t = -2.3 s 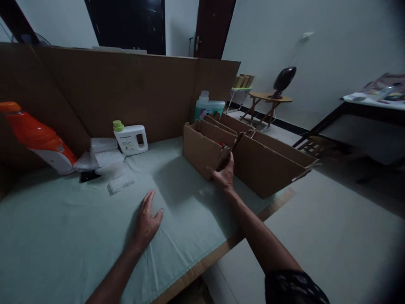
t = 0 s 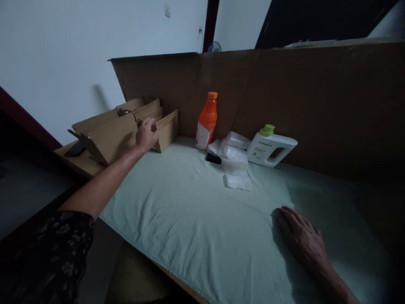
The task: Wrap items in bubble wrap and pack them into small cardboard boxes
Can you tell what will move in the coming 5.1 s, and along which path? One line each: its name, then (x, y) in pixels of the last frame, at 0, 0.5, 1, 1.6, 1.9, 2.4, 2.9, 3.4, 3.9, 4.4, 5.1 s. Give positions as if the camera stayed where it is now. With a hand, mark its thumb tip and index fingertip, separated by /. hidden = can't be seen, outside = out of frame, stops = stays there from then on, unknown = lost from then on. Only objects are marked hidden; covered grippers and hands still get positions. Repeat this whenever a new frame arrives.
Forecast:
cardboard box with red packets: (162, 131) (164, 136) (173, 187) (212, 201) (215, 203) (204, 204) (201, 193) (237, 181) (238, 177) stops
bubble wrap piece: (237, 182) (237, 182) (237, 182) (237, 182) (237, 182) (289, 169) (339, 230) (339, 230) (306, 223) (238, 293) (239, 270)
left hand: (162, 140)/(162, 130) (155, 140)/(154, 142) (133, 205)/(122, 178) (184, 217)/(186, 203) (185, 215)/(187, 206) (179, 217)/(177, 211) (184, 216)/(179, 207) (208, 198)/(201, 182) (195, 230)/(195, 209) outside (219, 292)/(224, 293)
right hand: (279, 218)/(272, 210) (280, 218)/(276, 211) (263, 223)/(263, 208) (243, 251)/(241, 234) (269, 205)/(263, 196) (300, 176)/(295, 181) (286, 241)/(281, 220) (263, 209)/(260, 190) (292, 236)/(282, 231) outside outside/(250, 284)

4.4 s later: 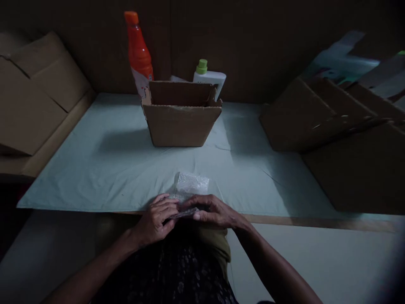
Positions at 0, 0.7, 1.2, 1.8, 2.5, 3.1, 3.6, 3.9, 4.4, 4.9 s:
cardboard box with red packets: (180, 115) (180, 115) (180, 115) (180, 115) (180, 115) (180, 115) (185, 116) (176, 149) (170, 154) (168, 151)
bubble wrap piece: (189, 193) (191, 181) (192, 181) (187, 180) (184, 177) (194, 185) (217, 186) (268, 160) (162, 155) (156, 155)
left hand: (175, 215)/(183, 213) (182, 201)/(186, 200) (187, 202)/(186, 187) (182, 197)/(184, 186) (174, 187)/(169, 175) (180, 178)/(175, 158) (166, 125)/(173, 125) (149, 170)/(164, 168) (148, 183)/(156, 180) (149, 181)/(155, 178)
right hand: (192, 213)/(181, 205) (203, 202)/(201, 187) (201, 206)/(196, 205) (199, 200)/(194, 195) (194, 187)/(190, 182) (199, 192)/(201, 193) (225, 190)/(223, 191) (282, 166)/(284, 161) (175, 155)/(174, 153) (151, 161)/(156, 161)

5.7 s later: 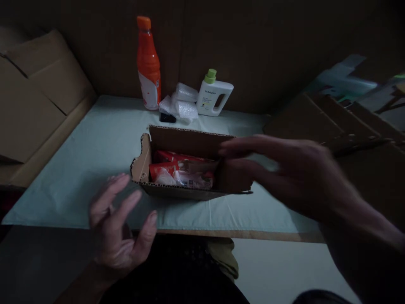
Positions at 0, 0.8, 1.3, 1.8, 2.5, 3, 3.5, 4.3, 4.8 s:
cardboard box with red packets: (185, 165) (207, 152) (217, 178) (318, 205) (396, 204) (344, 185) stops
cardboard box with white carton: (27, 112) (27, 112) (27, 112) (27, 112) (27, 112) (27, 112) (27, 112) (27, 112) outside
bubble wrap piece: (164, 177) (184, 183) (190, 185) hidden hidden hidden hidden hidden hidden
left hand: (153, 208)/(143, 189) (173, 188)/(163, 165) (185, 201)/(178, 186) (237, 204)/(235, 175) (235, 212)/(243, 208) (235, 213)/(244, 209) (235, 213)/(243, 210) (137, 190)/(140, 181) outside
right hand: (229, 161)/(219, 153) (221, 186)/(224, 180) unknown

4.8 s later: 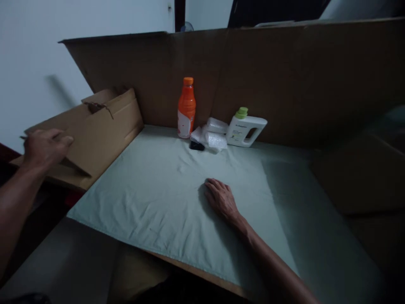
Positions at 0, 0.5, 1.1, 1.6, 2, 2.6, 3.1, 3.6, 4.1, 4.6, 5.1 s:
cardboard box with white carton: (77, 142) (175, 185) (171, 184) (172, 185) (172, 185) (168, 185) (168, 185) (207, 161) (210, 162) (211, 161) (205, 160)
long bubble wrap strip: (216, 141) (216, 141) (216, 141) (216, 141) (216, 141) (216, 141) (216, 141) (231, 142) (249, 143) (272, 144) (269, 187)
left hand: (72, 139)/(66, 138) (146, 205)/(149, 203) (151, 215)/(139, 196) (160, 213)/(150, 203) (160, 213)/(151, 203) (159, 213)/(149, 203) (159, 213)/(149, 203) (189, 181)/(181, 169) stops
right hand: (207, 191)/(203, 184) (216, 191)/(211, 184) (226, 200)/(219, 193) (221, 198)/(216, 175) (183, 212)/(197, 183) (204, 208)/(207, 183) (200, 217)/(204, 189) (235, 190)/(231, 173) (223, 132)/(222, 132) (275, 149)/(274, 153) (252, 193)/(254, 180)

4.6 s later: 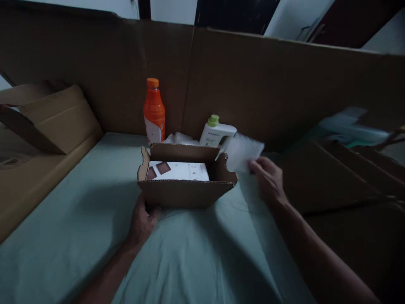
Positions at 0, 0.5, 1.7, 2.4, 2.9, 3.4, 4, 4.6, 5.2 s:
cardboard box with white carton: (184, 177) (178, 178) (194, 167) stops
long bubble wrap strip: (242, 153) (241, 195) (241, 195) (241, 195) (241, 195) (249, 203) (246, 289) outside (189, 273)
right hand: (245, 160)/(245, 163) (229, 211)/(229, 194) (228, 218)/(222, 210) (225, 223)/(217, 217) (224, 223)/(216, 219) (278, 212)/(269, 208) (281, 294)/(263, 274) (213, 222)/(212, 211) outside

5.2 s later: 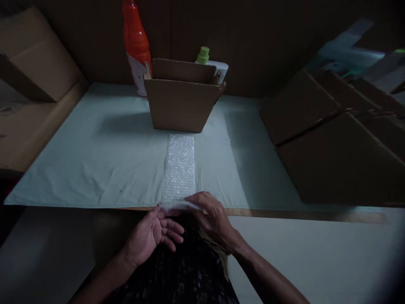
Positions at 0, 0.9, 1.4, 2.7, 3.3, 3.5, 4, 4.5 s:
long bubble wrap strip: (180, 173) (178, 168) (179, 169) (175, 180) (176, 179) (176, 179) (175, 186) (172, 198)
left hand: (161, 204)/(179, 217) (171, 198)/(176, 199) (175, 190)/(173, 181) (167, 194)/(167, 178) (169, 187)/(170, 175) (169, 185)/(167, 172) (170, 201)/(173, 188) (171, 197)/(171, 187)
right hand: (192, 206)/(182, 201) (192, 198)/(185, 195) (189, 196)/(184, 189) (182, 196)/(180, 185) (184, 195)/(183, 181) (186, 191)/(183, 183) (187, 192)/(184, 184) (184, 203)/(185, 199)

